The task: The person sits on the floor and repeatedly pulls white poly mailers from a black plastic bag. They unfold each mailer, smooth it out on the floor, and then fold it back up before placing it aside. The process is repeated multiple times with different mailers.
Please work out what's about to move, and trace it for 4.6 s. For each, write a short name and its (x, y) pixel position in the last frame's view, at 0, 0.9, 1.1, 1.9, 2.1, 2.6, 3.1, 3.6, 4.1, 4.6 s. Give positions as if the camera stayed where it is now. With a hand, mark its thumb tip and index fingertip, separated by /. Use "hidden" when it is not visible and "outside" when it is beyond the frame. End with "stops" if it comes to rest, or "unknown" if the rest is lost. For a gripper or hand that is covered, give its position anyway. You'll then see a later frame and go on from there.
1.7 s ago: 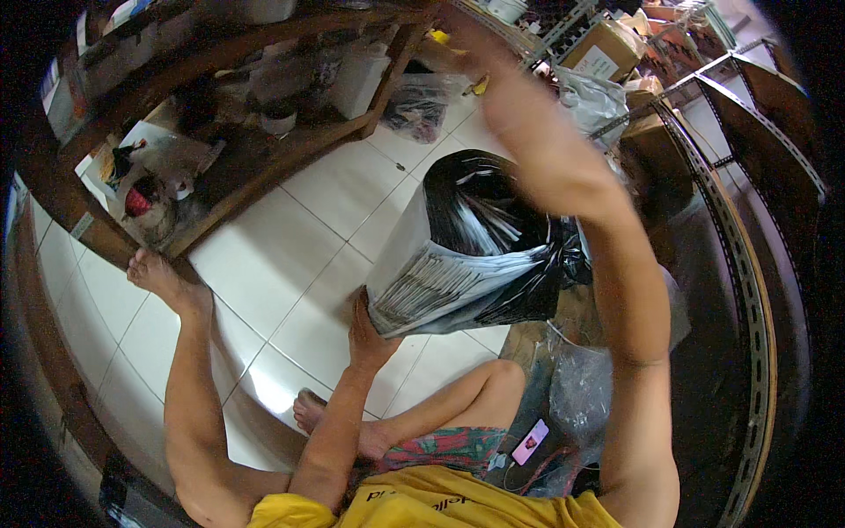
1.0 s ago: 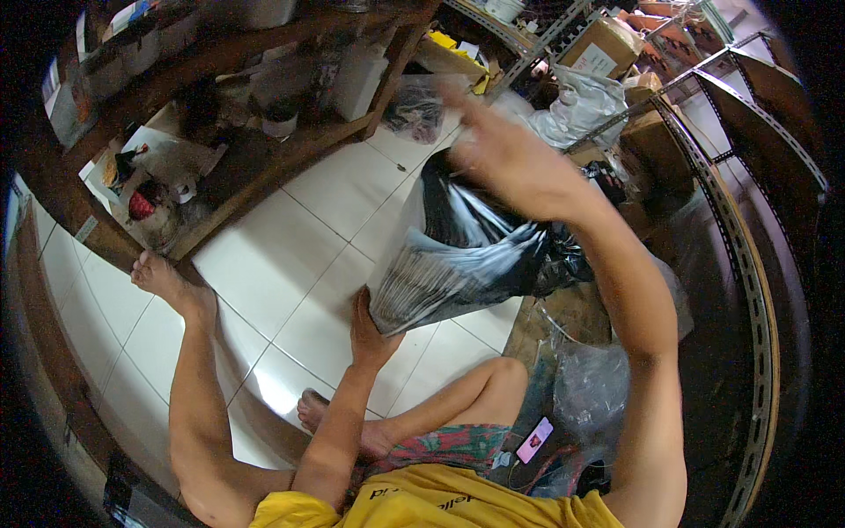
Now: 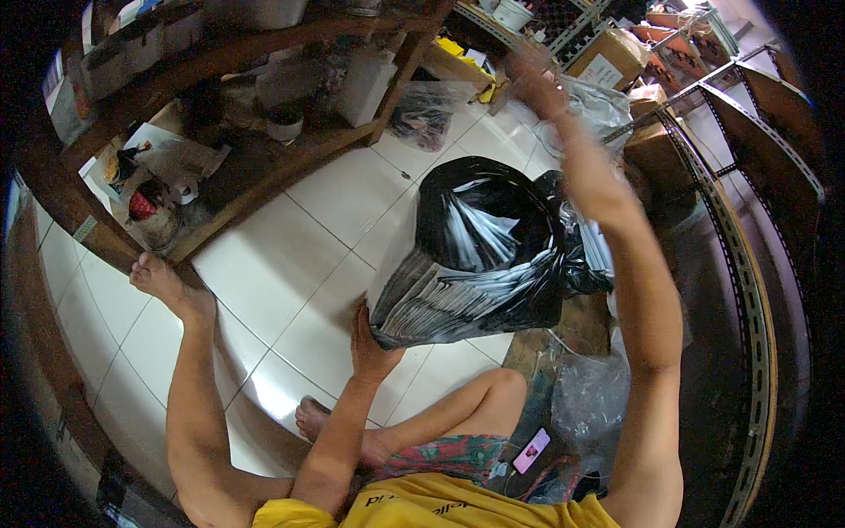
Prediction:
stack of white poly mailers with black flaps: (465, 257) (478, 261) (459, 258) (457, 254) (437, 245) (390, 229) (374, 293) (369, 299) (342, 305) (343, 303)
left hand: (405, 335)/(367, 302) (422, 335)/(384, 302) (401, 333)/(362, 301) (401, 336)/(373, 300) (395, 334)/(374, 302) (367, 327)/(352, 290) (405, 342)/(388, 309) (371, 343)/(367, 315) (295, 286)/(261, 278) (277, 294)/(265, 280)
right hand: (490, 163)/(487, 92) (481, 186)/(465, 105) (515, 182)/(523, 90) (519, 145)/(501, 106) (545, 211)/(537, 188) (395, 283)/(372, 279) (397, 304)/(394, 301) (392, 327)/(395, 322) (393, 324)/(398, 319) (395, 324)/(402, 319)

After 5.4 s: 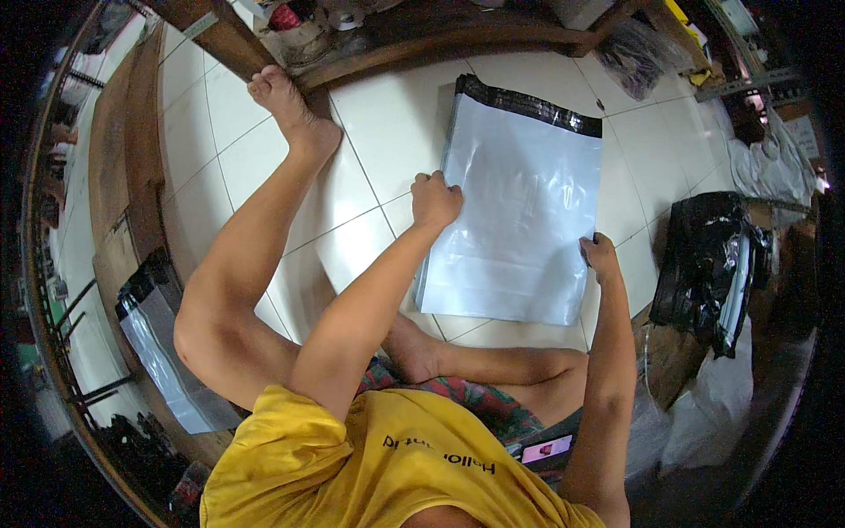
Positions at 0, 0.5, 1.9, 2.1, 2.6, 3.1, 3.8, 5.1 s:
stack of white poly mailers with black flaps: (518, 205) (519, 206) (513, 208) (514, 216) (513, 221) (511, 218) (511, 221) (511, 211)
left hand: (456, 190)/(440, 181) (463, 175)/(446, 168) (436, 250)/(421, 247) (432, 257)/(413, 243) (431, 304)/(423, 256) (417, 293)/(415, 272) (415, 295)/(414, 275) (455, 316)/(472, 290)
right hand: (580, 239)/(581, 241) (592, 244)/(595, 243) (572, 273)/(579, 274) (573, 282)/(589, 271) (549, 315)/(570, 285) (553, 316)/(561, 295) (555, 315)/(560, 299) (455, 269)/(479, 239)

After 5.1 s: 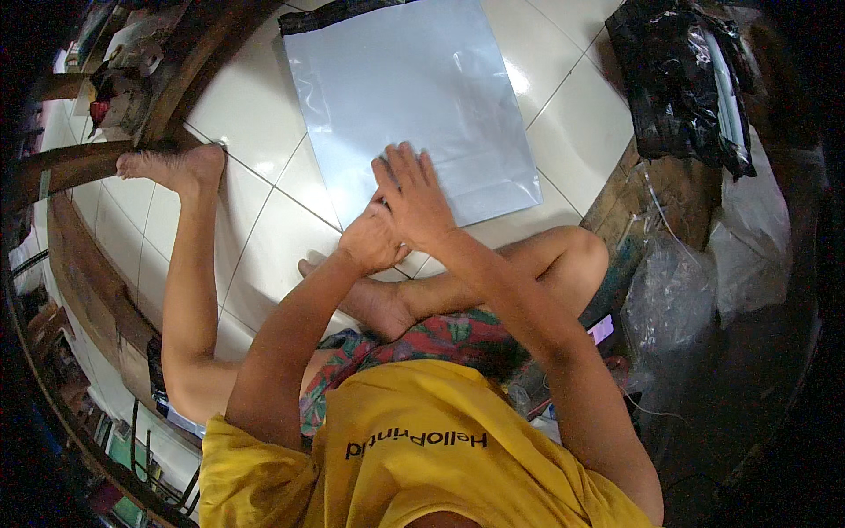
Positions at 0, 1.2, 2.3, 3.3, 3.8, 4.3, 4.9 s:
left hand: (413, 247)/(418, 212) (422, 252)/(427, 219) (425, 253)/(432, 212) (492, 133)/(518, 109) (491, 44)/(506, 21) (460, 106)/(479, 70) outside
right hand: (380, 202)/(386, 159) (393, 215)/(361, 181) (408, 138)/(428, 97) (415, 193)/(443, 145) (417, 197)/(445, 149) (421, 192)/(450, 147) (468, 203)/(499, 192)

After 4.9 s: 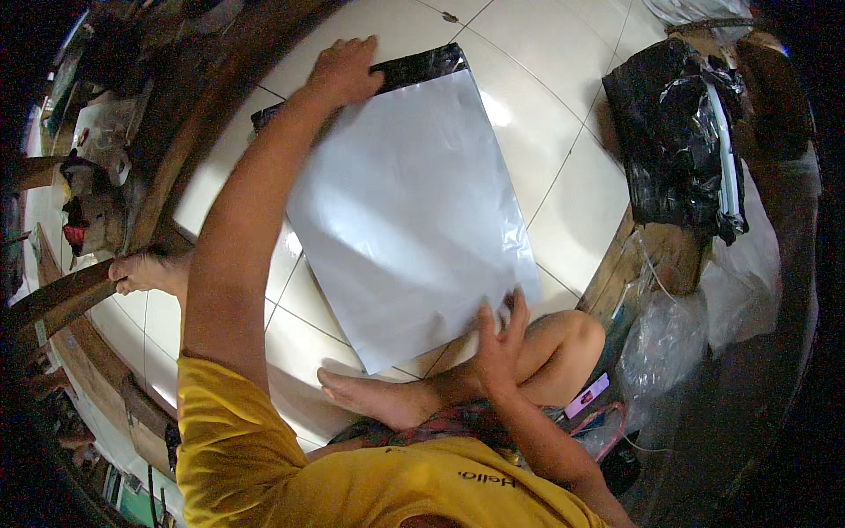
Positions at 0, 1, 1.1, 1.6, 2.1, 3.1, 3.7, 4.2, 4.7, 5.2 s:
stack of white poly mailers with black flaps: (403, 205) (407, 212) (408, 210) (386, 218) (401, 213) (398, 227) (360, 253) (376, 229) (398, 228) (409, 211)
left hand: (382, 74)/(377, 43) (378, 92)/(369, 82) (362, 94)/(352, 85) (264, 161)/(264, 163) (281, 196)/(281, 185) (320, 231)/(327, 232) (338, 234)/(349, 234) (353, 248)/(339, 245) (385, 303)/(319, 277) (385, 306)/(324, 263)
right hand: (472, 311)/(501, 291) (444, 327)/(450, 317) (455, 322)/(463, 310) (483, 268)/(489, 254) (514, 237)/(518, 224) (478, 222)/(490, 186) (367, 276)/(396, 223) (417, 229)/(430, 194) (505, 352)/(502, 199) (254, 473)/(131, 362)

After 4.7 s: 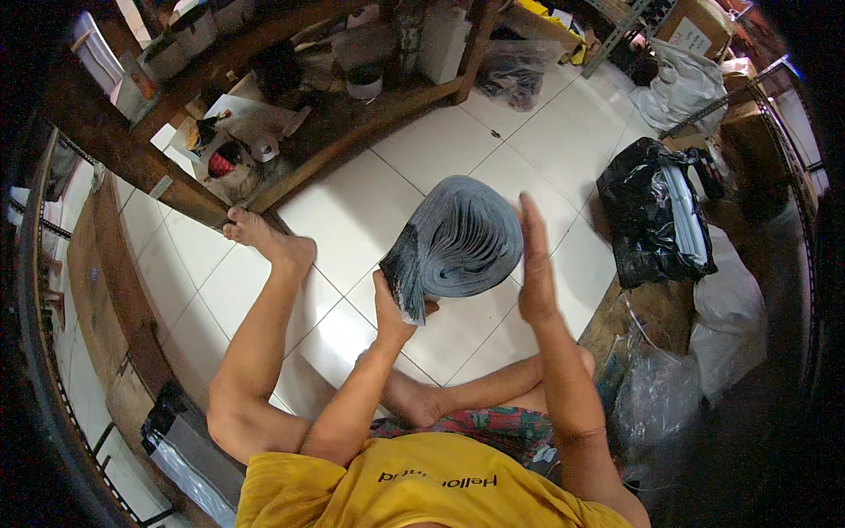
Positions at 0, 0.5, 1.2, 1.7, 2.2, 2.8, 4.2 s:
stack of white poly mailers with black flaps: (456, 244) (462, 239) (453, 246) (448, 240) (453, 227) (445, 231) (412, 277)
left hand: (434, 299)/(398, 265) (432, 304)/(399, 263) (427, 296)/(395, 253) (427, 294)/(388, 253) (427, 289)/(392, 251) (406, 270)/(401, 262) (358, 276)/(355, 277)
right hand: (517, 254)/(516, 202) (364, 294)/(364, 182) (380, 174)/(396, 94) (395, 158)/(419, 68) (390, 294)/(396, 177) (422, 315)/(474, 291) (428, 282)/(428, 265)

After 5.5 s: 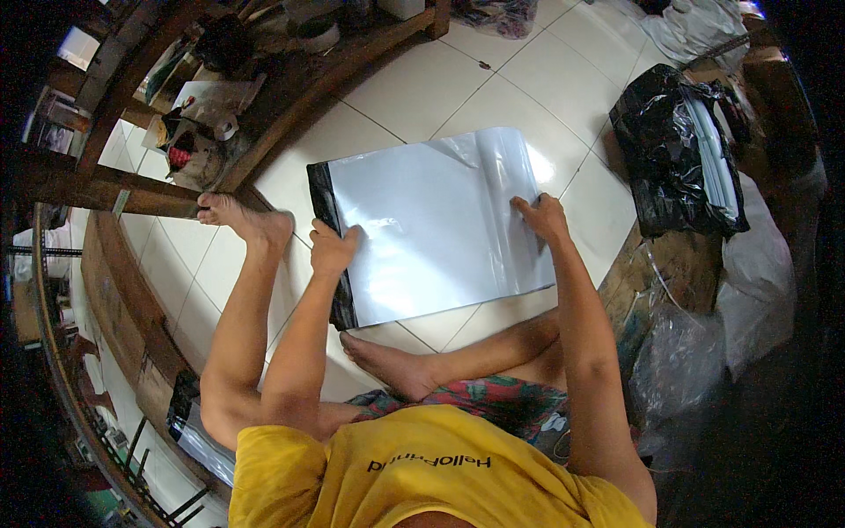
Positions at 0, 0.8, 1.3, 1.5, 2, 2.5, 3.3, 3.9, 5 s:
left hand: (347, 226)/(319, 226) (332, 236)/(320, 238) (336, 234)/(325, 237) (337, 235)/(322, 232) (343, 242)/(323, 220) (340, 246)/(314, 227) (381, 264)/(345, 233) (498, 305)/(503, 293) (490, 303)/(491, 285)
right hand: (510, 201)/(535, 209) (516, 203)/(540, 203) (519, 202)/(543, 201) (519, 201)/(547, 189) (509, 207)/(533, 186) (512, 209)/(536, 200) (517, 202)/(537, 189) (468, 141)/(467, 137) (494, 257)/(503, 217)

